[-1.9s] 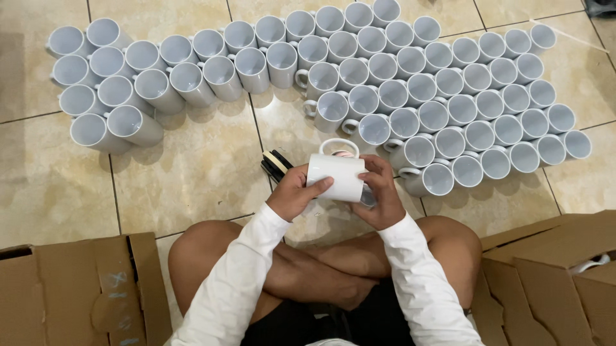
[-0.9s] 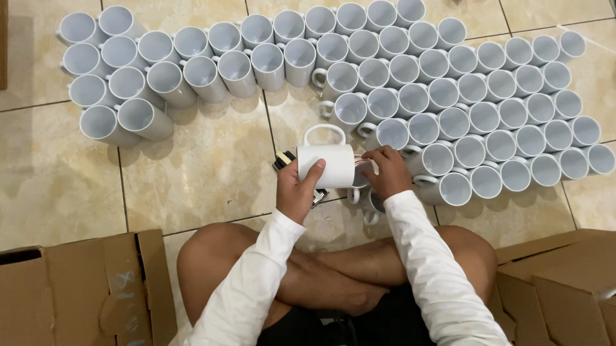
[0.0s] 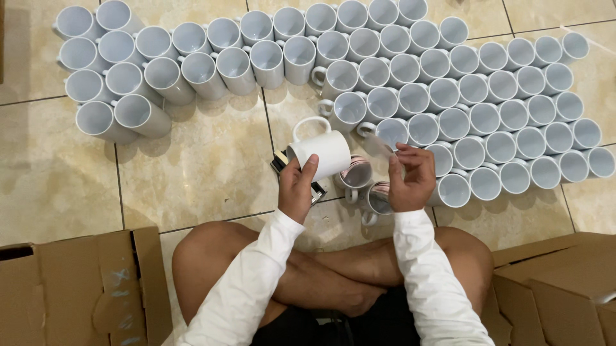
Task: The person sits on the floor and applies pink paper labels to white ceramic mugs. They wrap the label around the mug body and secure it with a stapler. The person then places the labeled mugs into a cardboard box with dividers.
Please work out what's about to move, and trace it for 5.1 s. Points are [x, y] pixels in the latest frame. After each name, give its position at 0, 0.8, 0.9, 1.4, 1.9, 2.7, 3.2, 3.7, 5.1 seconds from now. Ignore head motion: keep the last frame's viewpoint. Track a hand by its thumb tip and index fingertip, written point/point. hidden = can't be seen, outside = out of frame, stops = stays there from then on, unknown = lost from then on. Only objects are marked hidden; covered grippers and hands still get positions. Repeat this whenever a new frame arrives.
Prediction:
white ceramic mug: [321, 156] [340, 168] [344, 172] [349, 172] [352, 174] [354, 177] [360, 178] [360, 182] [315, 164]
pink paper label: [381, 146] [352, 166] [355, 173] [351, 175] [353, 177] [355, 180] [364, 184] [365, 186] [318, 167]
left hand: [316, 153]/[322, 159] [335, 164]/[341, 169] [338, 170]/[345, 174] [343, 177]/[349, 174] [341, 182]/[348, 178] [348, 188]/[351, 187] [348, 197]/[325, 147] [354, 211]/[351, 159] [314, 193]/[297, 144]
right hand: [393, 155]/[397, 160] [353, 191]/[366, 167] [374, 174]/[380, 149] [353, 195]/[367, 165] [355, 199]/[367, 170] [354, 203]/[369, 174] [362, 206]/[382, 178] [362, 208]/[382, 180] [346, 206]/[352, 128]

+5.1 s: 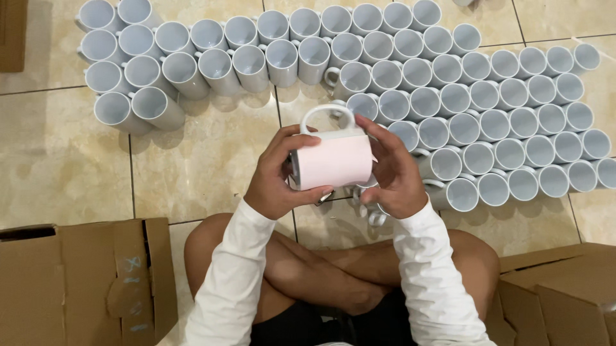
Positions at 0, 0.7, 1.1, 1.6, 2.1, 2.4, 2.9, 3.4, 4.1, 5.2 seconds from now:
white ceramic mug: [331, 160] [275, 152] [280, 152] [284, 157] [317, 168] [344, 181] [346, 185] [350, 188] stops
pink paper label: [334, 162] [277, 154] [282, 155] [286, 161] [321, 174] [348, 185] [348, 189] [353, 193] stops
small piece of tape: hidden hidden hidden hidden [360, 165] [385, 160] [375, 160] [385, 150] [382, 150] [379, 165]
left hand: [329, 188]/[315, 139] [280, 180]/[254, 143] [285, 179]/[258, 142] [290, 187]/[266, 148] [320, 198]/[304, 157] [340, 209]/[332, 168] [338, 214]/[331, 168] [342, 224]/[330, 168] [342, 223]/[327, 172] [348, 213]/[350, 184]
right hand: [361, 202]/[368, 126] [325, 194]/[325, 192] [327, 198]/[327, 197] [331, 204]/[341, 200] [368, 170]/[370, 163] [373, 184]/[413, 158] [359, 194]/[364, 182] [360, 204]/[367, 177] [362, 206]/[366, 179] [383, 173]/[384, 172]

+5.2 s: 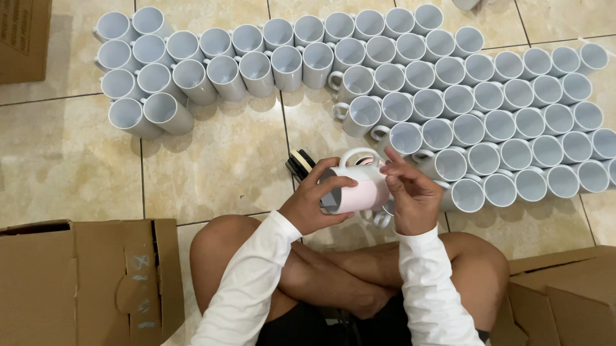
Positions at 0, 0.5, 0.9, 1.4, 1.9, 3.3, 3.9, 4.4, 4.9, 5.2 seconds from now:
white ceramic mug: [354, 188] [353, 188] [351, 192] [352, 196] [352, 193] [298, 156] [298, 153] [335, 161] [338, 163] [342, 165]
pink paper label: [358, 196] [355, 198] [357, 202] [358, 205] [356, 202] [301, 159] [300, 156] [338, 164] [340, 166] [344, 168]
small piece of tape: [383, 165] [367, 181] [366, 184] hidden hidden hidden hidden hidden hidden hidden
left hand: [352, 213]/[354, 184] [351, 213]/[356, 186] [349, 215]/[357, 190] [349, 219]/[357, 195] [347, 216]/[354, 191] [302, 184]/[279, 149] [303, 183]/[277, 148] [337, 189]/[316, 154] [337, 192]/[318, 158] [341, 193]/[321, 157]
right hand: [386, 174]/[388, 173] [366, 183]/[365, 180] [361, 185]/[360, 179] [362, 185]/[367, 172] [363, 185]/[365, 167] [332, 200]/[336, 193] [335, 204]/[342, 198] [347, 185]/[372, 189] [345, 182]/[367, 181] [354, 187]/[364, 157]

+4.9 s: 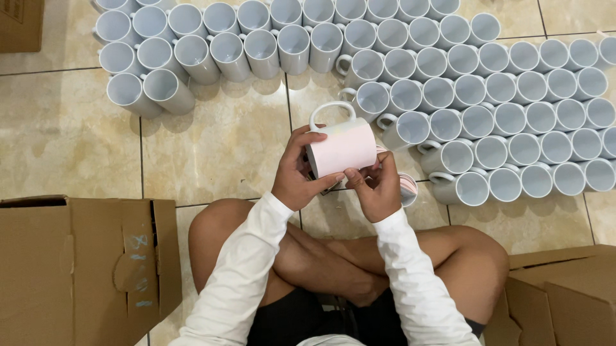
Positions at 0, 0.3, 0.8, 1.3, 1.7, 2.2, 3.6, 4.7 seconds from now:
white ceramic mug: [342, 148] [346, 150] [341, 147] [345, 150] [348, 151] [351, 159] [350, 154] [340, 154]
pink paper label: [344, 151] [348, 153] [342, 149] [346, 153] [349, 154] [354, 166] [352, 156] hidden
left hand: [340, 177]/[322, 141] [344, 178]/[325, 141] [339, 176]/[319, 137] [342, 179]/[323, 141] [346, 181]/[327, 143] [348, 189]/[336, 145] [344, 183]/[302, 138] [343, 166]/[340, 158]
right hand: [348, 168]/[371, 168] [357, 173]/[369, 143] [350, 173]/[362, 152] [354, 175]/[370, 157] [356, 173]/[372, 158] [360, 185]/[375, 160] [352, 180]/[372, 166] [403, 169]/[405, 166]

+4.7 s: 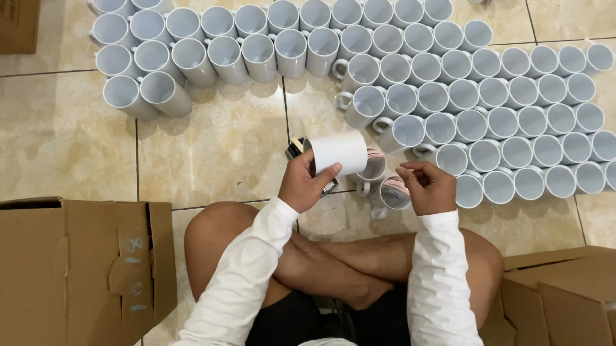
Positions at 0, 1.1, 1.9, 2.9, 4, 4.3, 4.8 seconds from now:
white ceramic mug: [337, 154] [348, 177] [349, 162] [356, 169] stops
pink paper label: [397, 182] [403, 181] [350, 154] [357, 171] stops
left hand: [340, 166]/[337, 158] [345, 177]/[343, 169] [341, 161]/[343, 159] [347, 169]/[348, 165] [351, 193]/[341, 142] stops
right hand: [398, 169]/[401, 166] [414, 177]/[415, 176] [328, 188]/[335, 177] [354, 194]/[364, 160] [361, 195]/[369, 156] stops

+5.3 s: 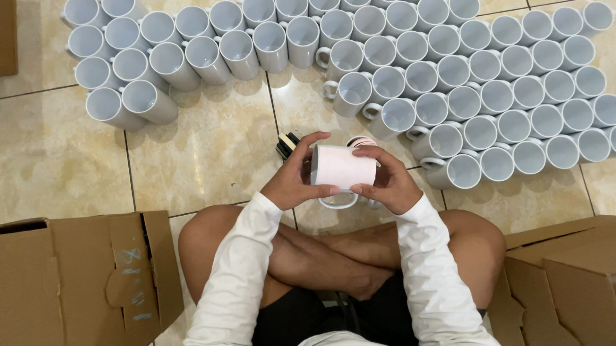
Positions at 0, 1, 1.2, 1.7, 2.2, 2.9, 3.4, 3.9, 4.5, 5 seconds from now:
white ceramic mug: [344, 167] [344, 169] [344, 170] [344, 171] [334, 162] [293, 143] [290, 142] [292, 144] [302, 149] [333, 164]
pink paper label: [346, 167] [347, 171] [347, 172] [347, 174] [335, 163] [296, 143] [293, 142] [295, 145] [310, 151] [339, 173]
left hand: [337, 194]/[328, 136] [335, 197]/[330, 147] [335, 197]/[330, 149] [335, 197]/[334, 155] [327, 189]/[318, 145] [295, 169]/[276, 130] [293, 169]/[274, 130] [294, 171]/[275, 132] [305, 177]/[293, 138] [329, 190]/[337, 161]
right hand: [354, 189]/[356, 153] [353, 193]/[355, 155] [352, 194]/[356, 156] [352, 195]/[355, 157] [382, 177]/[377, 129] [324, 177]/[322, 172] [323, 181]/[323, 178] [327, 185]/[338, 183] [334, 187]/[331, 177] [354, 163]/[355, 163]

